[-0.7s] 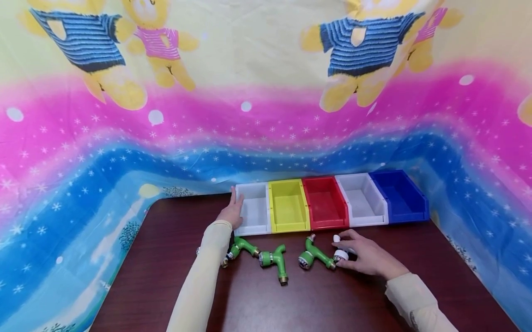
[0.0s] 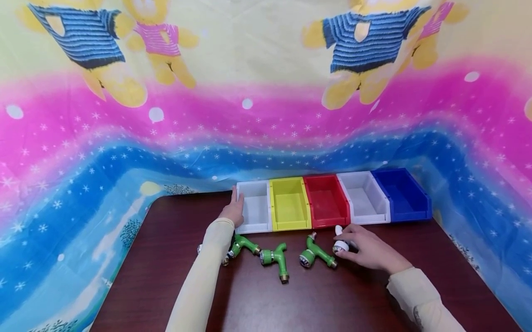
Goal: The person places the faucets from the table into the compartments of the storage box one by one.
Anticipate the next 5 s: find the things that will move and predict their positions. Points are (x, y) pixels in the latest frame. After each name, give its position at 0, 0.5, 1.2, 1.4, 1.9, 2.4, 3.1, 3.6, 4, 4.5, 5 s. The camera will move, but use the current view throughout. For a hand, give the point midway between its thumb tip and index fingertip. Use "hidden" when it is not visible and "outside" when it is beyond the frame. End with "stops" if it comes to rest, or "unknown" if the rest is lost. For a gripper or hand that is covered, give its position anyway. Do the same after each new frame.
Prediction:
white plastic faucet: (343, 241) (346, 224) (352, 207) (352, 203) (359, 197) (371, 190) (387, 184) (393, 180) (396, 180) (395, 180) (396, 187)
right hand: (339, 249) (342, 231) (349, 213) (349, 209) (356, 202) (367, 196) (383, 187) (391, 183) (394, 181) (393, 183) (394, 192)

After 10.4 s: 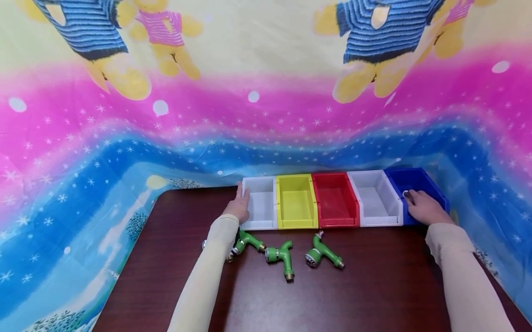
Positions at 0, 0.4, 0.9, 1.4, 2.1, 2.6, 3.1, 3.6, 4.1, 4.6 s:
green faucet with metal nozzle: (322, 250) (322, 250) (322, 250) (322, 250) (319, 252) (319, 240) (332, 221) (343, 211) (356, 198) (370, 185)
right hand: (411, 193) (416, 174) (351, 206) (319, 249) (319, 255) (319, 242) (331, 223) (343, 212) (357, 198) (370, 187)

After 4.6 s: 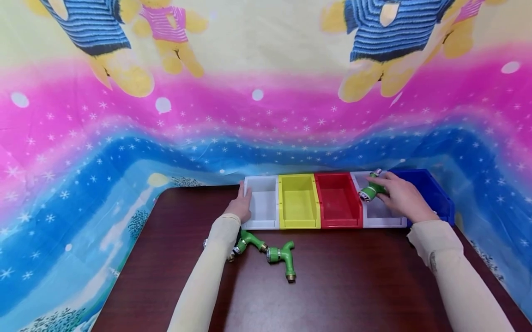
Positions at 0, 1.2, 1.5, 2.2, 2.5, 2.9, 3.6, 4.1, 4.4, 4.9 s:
green faucet with metal nozzle: (374, 186) (378, 190) (378, 194) (375, 196) (375, 197) (374, 198) stops
right hand: (374, 188) (379, 192) (378, 195) (375, 198) stops

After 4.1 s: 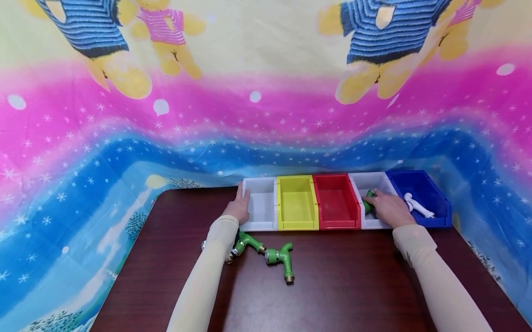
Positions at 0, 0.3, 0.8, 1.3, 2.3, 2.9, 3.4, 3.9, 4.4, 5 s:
green faucet with brass thread: (283, 257) (283, 257) (283, 257) (283, 257) (283, 257) (283, 257) (283, 257) (280, 258) (283, 260) (299, 213)
right hand: (372, 203) (372, 201) (372, 202) (372, 204) (371, 208) (370, 206) (328, 200) (280, 261) (286, 259) (301, 215)

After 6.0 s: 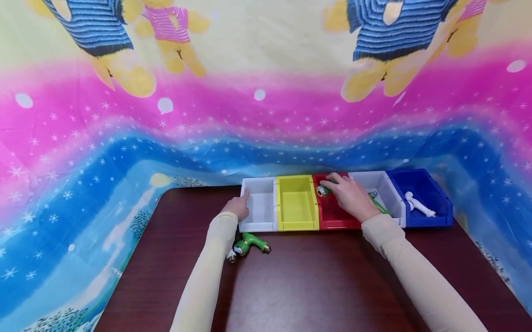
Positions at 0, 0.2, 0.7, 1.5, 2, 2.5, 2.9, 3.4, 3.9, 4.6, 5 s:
green faucet with brass thread: (325, 189) (326, 191) (328, 194) (329, 198) (328, 200) (327, 203) (327, 203) (328, 204) (327, 204) (328, 207) (329, 208)
right hand: (330, 189) (332, 192) (334, 195) (333, 200) (332, 203) (332, 204) (333, 205) (333, 207) stops

